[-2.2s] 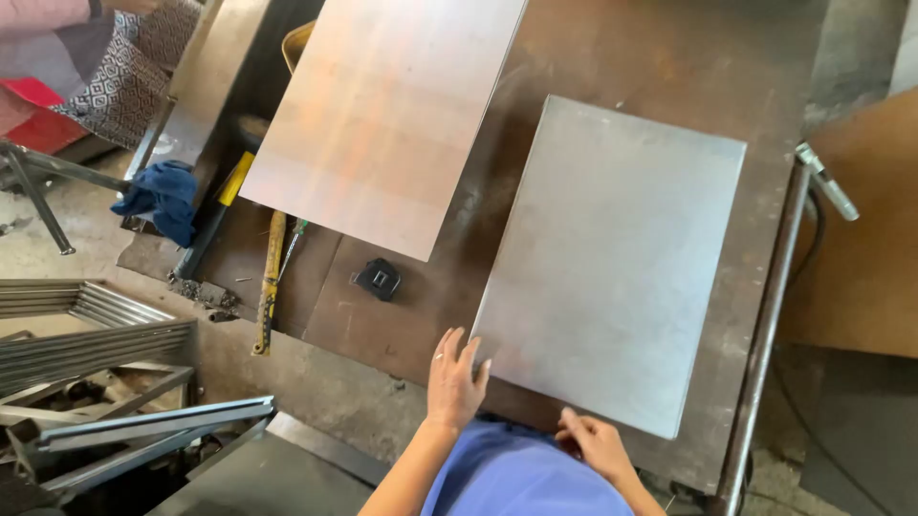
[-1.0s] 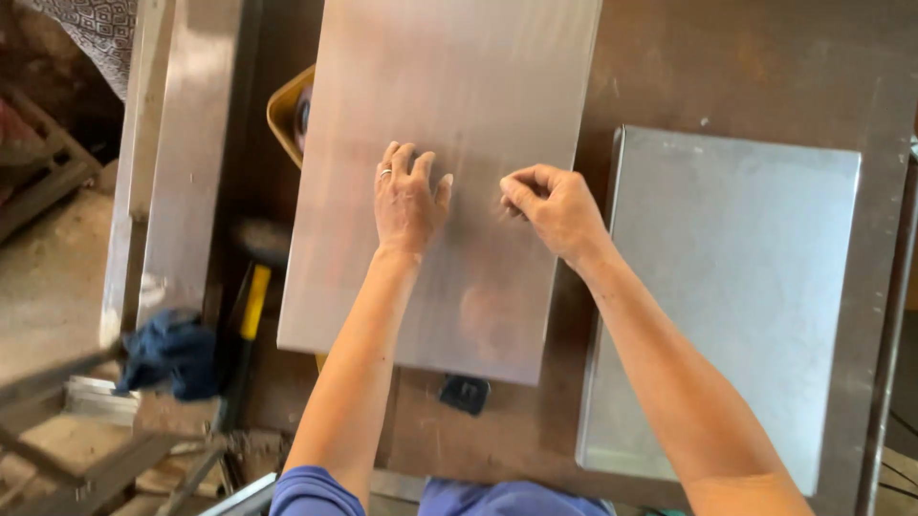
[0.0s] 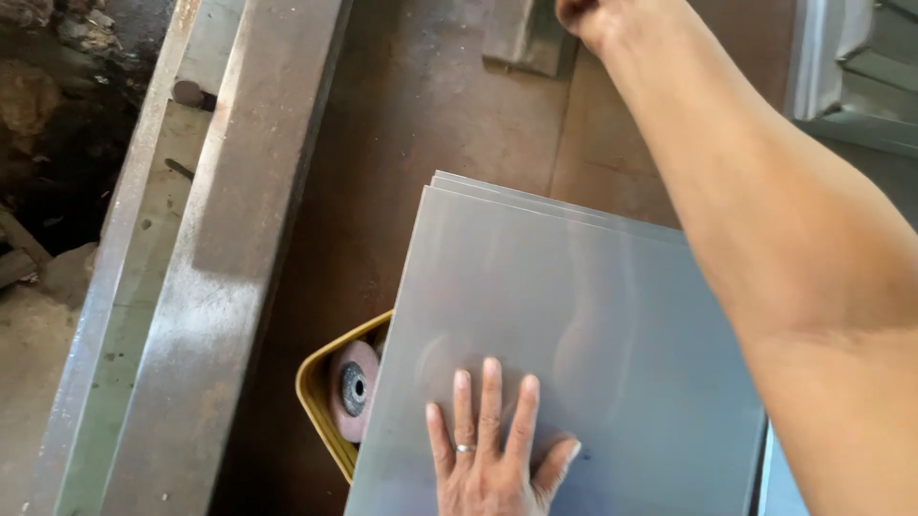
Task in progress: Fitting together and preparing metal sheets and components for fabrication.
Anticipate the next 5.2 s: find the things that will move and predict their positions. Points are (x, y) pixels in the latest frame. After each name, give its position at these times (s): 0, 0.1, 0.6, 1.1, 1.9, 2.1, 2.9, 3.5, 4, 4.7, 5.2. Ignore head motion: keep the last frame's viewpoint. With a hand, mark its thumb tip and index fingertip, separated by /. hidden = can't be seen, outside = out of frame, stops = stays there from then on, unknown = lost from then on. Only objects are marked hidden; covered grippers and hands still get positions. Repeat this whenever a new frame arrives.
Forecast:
flat steel tool with purple wrapped handle: hidden hidden (698, 66) (699, 170) (523, 458) stops
rusty steel I-beam: hidden (554, 47) (746, 128) (856, 180) (783, 180) (774, 164) outside outside outside outside outside
left hand: (571, 438)/(524, 379) (566, 435)/(521, 374) (560, 423)/(524, 364) (522, 431)/(484, 376) (554, 433)/(503, 369) (555, 440)/(504, 374) (544, 415)/(492, 353) (773, 503)/(750, 463) outside (843, 442)/(838, 397) (811, 442)/(820, 402)

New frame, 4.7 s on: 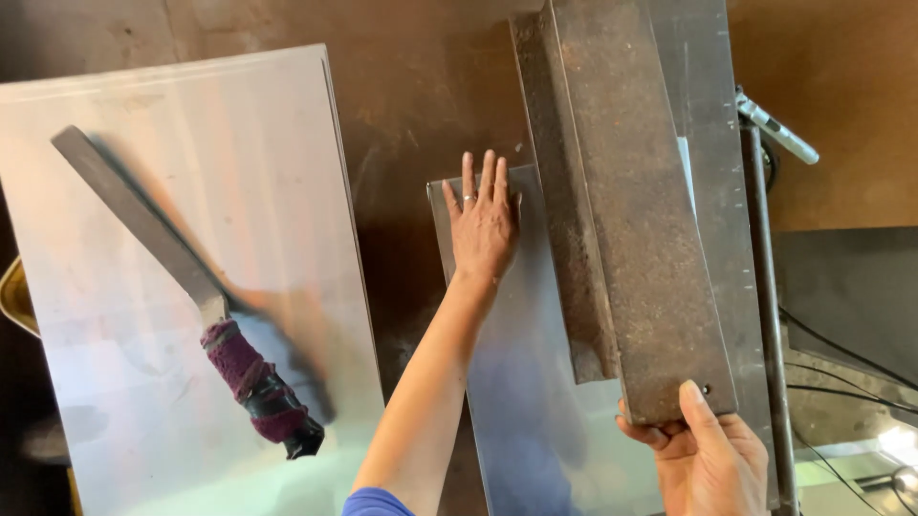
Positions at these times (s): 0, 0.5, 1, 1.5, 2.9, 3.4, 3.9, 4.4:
stack of shiny metal sheets: (194, 304) (194, 304) (194, 304) (194, 304) (214, 371) (222, 345) (141, 425) (165, 396)
single grey metal sheet: (581, 344) (581, 344) (581, 344) (582, 350) (584, 370) stops
flat steel tool with purple wrapped handle: (205, 298) (205, 298) (205, 298) (205, 298) (205, 298) (213, 335) (204, 412) outside
rusty steel I-beam: (624, 193) (596, 162) (596, 167) (573, 198) stops
left hand: (512, 192)/(498, 156) (506, 205)/(505, 169) (508, 203)/(507, 168) (466, 355)/(454, 343) outside outside/(251, 495) outside outside
right hand: (693, 386)/(663, 376) (649, 356)/(623, 352) (651, 354)/(621, 349) (717, 386)/(719, 389) (520, 507)/(524, 494) (266, 467)/(302, 411) outside outside

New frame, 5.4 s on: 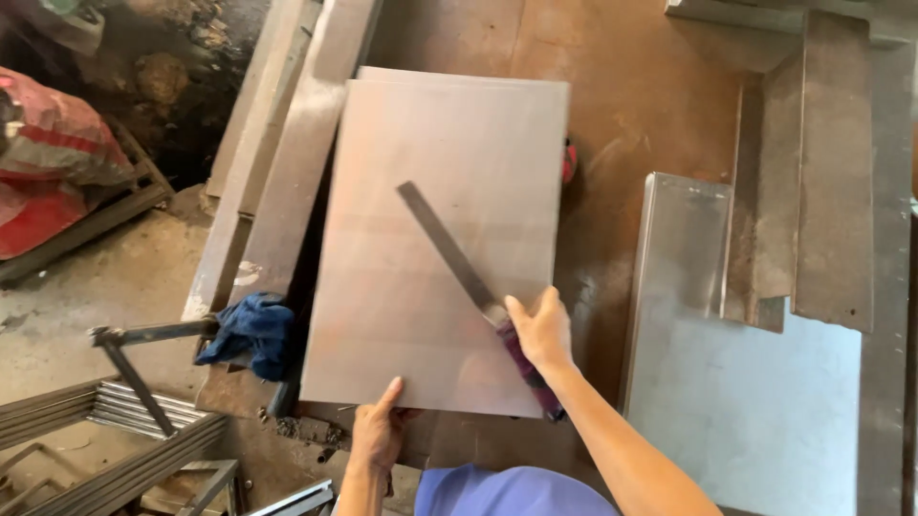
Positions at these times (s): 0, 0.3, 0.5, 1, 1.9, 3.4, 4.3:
stack of shiny metal sheets: (442, 241) (394, 226) (385, 221) (366, 208) stops
single grey metal sheet: (746, 344) (746, 344) (746, 344) (746, 344) (746, 344) (753, 365) (750, 379)
flat steel tool with purple wrapped handle: (488, 308) (449, 282) (452, 260) stops
red pipe flange: (568, 161) (568, 161) (568, 161) (558, 137) (716, 364) (777, 464) (774, 514)
left hand: (395, 379)/(407, 385) (358, 371)/(369, 371) (359, 372)/(372, 367) (554, 183)/(531, 144) (653, 394)/(684, 342) (639, 450)/(621, 422) (638, 444)/(626, 419)
right hand: (506, 295)/(536, 296) (480, 277)/(512, 271) (533, 201)/(559, 187) (528, 161)/(548, 114) (680, 379)/(736, 339) (750, 480)/(824, 440) outside/(817, 490)

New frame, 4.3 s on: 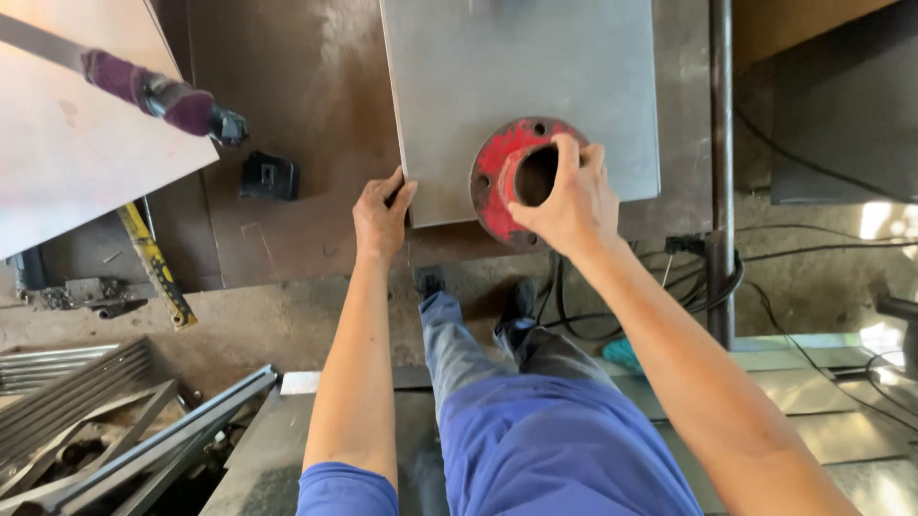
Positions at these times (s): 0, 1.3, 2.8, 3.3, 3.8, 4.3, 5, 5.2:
single grey metal sheet: (519, 64) (521, 82) (517, 37) outside (527, 15) outside outside outside
red pipe flange: (534, 181) (542, 162) stops
hammer with worn yellow handle: (151, 255) (151, 255) (151, 255) (151, 255) (151, 255) (151, 255) (151, 255) (157, 228)
left hand: (412, 182)/(399, 164) (408, 202)/(409, 203) (410, 198)/(412, 207) (418, 196)/(417, 200) (427, 199)/(405, 207) (429, 193)/(405, 198) (202, 284)/(156, 289) (204, 266)/(186, 273)
right hand: (514, 200)/(558, 130) (659, 164)/(656, 181) (656, 167)/(658, 178) (670, 170)/(669, 185) (656, 194)/(671, 201) (671, 163)/(689, 166) (440, 346)/(450, 340) (414, 362)/(424, 356)

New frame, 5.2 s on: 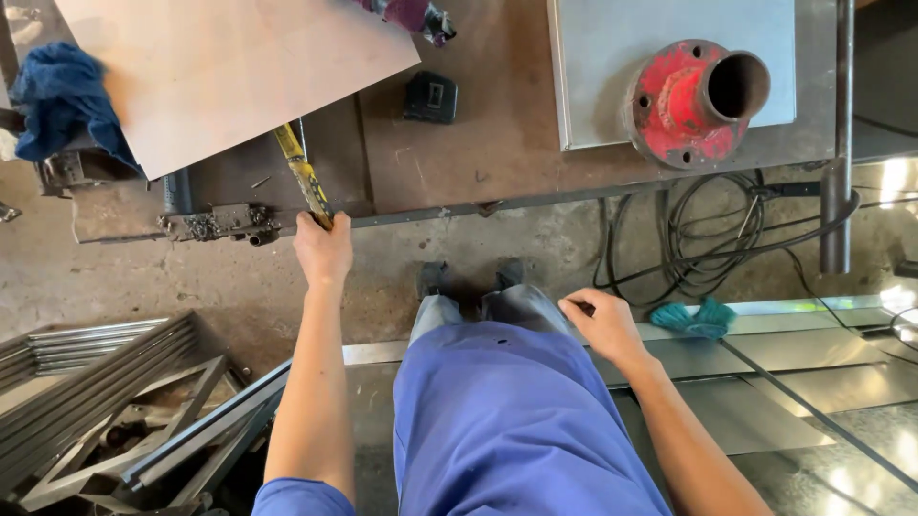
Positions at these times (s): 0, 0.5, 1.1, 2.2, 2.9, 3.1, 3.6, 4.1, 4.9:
single grey metal sheet: (671, 29) (671, 29) (671, 29) (671, 29) (671, 29) (671, 29) (671, 29) (671, 29) outside
red pipe flange: (696, 103) (696, 103) (696, 103) (682, 92) (478, 124) (454, 121) stops
hammer with worn yellow handle: (301, 169) (331, 161) (335, 155) stops
left hand: (340, 213)/(317, 222) (372, 221)/(373, 239) (446, 252)/(447, 259) (459, 102)/(421, 65) (391, 158)/(380, 150) (430, 148)/(416, 140) outside outside outside
right hand: (563, 304)/(568, 301) (604, 168)/(613, 156) (587, 118)/(608, 112) (680, 112)/(712, 47) (481, 121)/(463, 61) outside outside outside (775, 33)/(778, 52)

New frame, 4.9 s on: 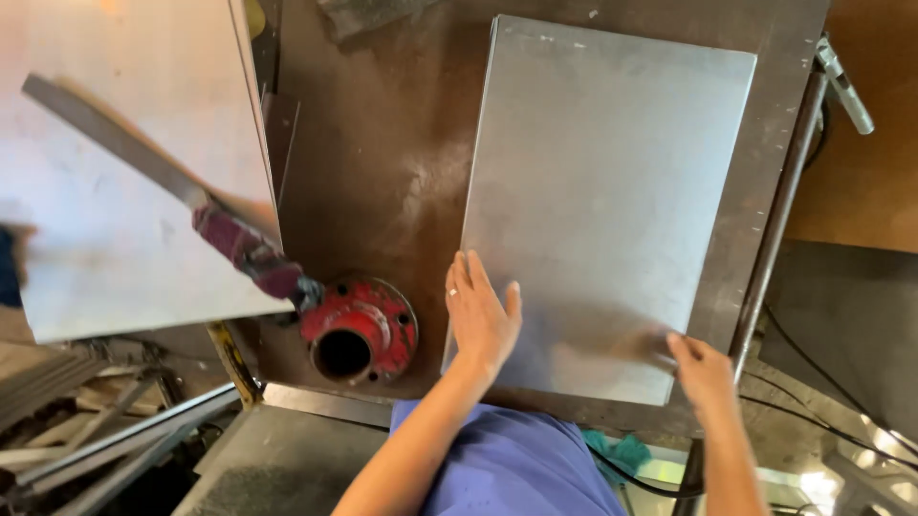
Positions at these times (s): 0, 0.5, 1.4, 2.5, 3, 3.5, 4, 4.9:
single grey metal sheet: (600, 212) (590, 228) (696, 96) hidden hidden hidden hidden hidden
flat steel tool with purple wrapped handle: (186, 193) (186, 193) (186, 193) (186, 193) (186, 193) (186, 193) (155, 204) (170, 183)
hammer with worn yellow handle: (231, 355) (231, 355) (231, 355) (231, 355) (214, 317) (198, 380) (207, 359) (207, 359)
left hand: (516, 286)/(473, 251) (585, 321)/(560, 301) (513, 184)/(511, 188) (394, 361)/(392, 355) (231, 355)/(209, 357) (234, 434)/(234, 437) (266, 417)/(220, 397) (288, 384)/(284, 342)
right hand: (677, 332)/(684, 338) (675, 345)/(677, 349) (819, 267)/(802, 282) (448, 302)/(441, 307) (314, 428)/(312, 428) (324, 446)/(326, 446) (230, 344)/(238, 328) (195, 280)/(218, 253)

